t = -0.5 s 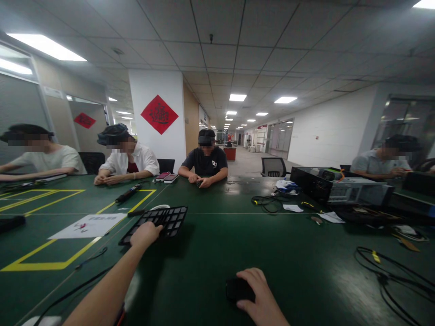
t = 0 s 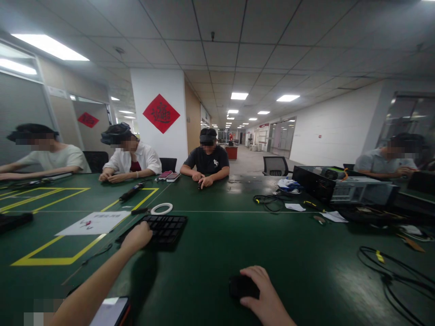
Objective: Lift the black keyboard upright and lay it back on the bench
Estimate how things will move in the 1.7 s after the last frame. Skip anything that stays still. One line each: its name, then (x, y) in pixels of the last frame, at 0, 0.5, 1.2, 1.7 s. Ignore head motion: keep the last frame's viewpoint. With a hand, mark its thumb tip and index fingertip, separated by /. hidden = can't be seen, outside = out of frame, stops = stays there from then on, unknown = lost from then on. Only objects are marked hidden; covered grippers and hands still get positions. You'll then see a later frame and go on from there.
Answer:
black computer mouse: (244, 288) (314, 278) (349, 296) (313, 283)
left hand: (150, 231)/(150, 233) (108, 272)/(120, 269) (113, 275)/(123, 274) (142, 236)/(141, 239)
right hand: (247, 303)/(240, 273) (314, 285)/(308, 267) (347, 299)/(346, 286) (312, 287)/(309, 272)

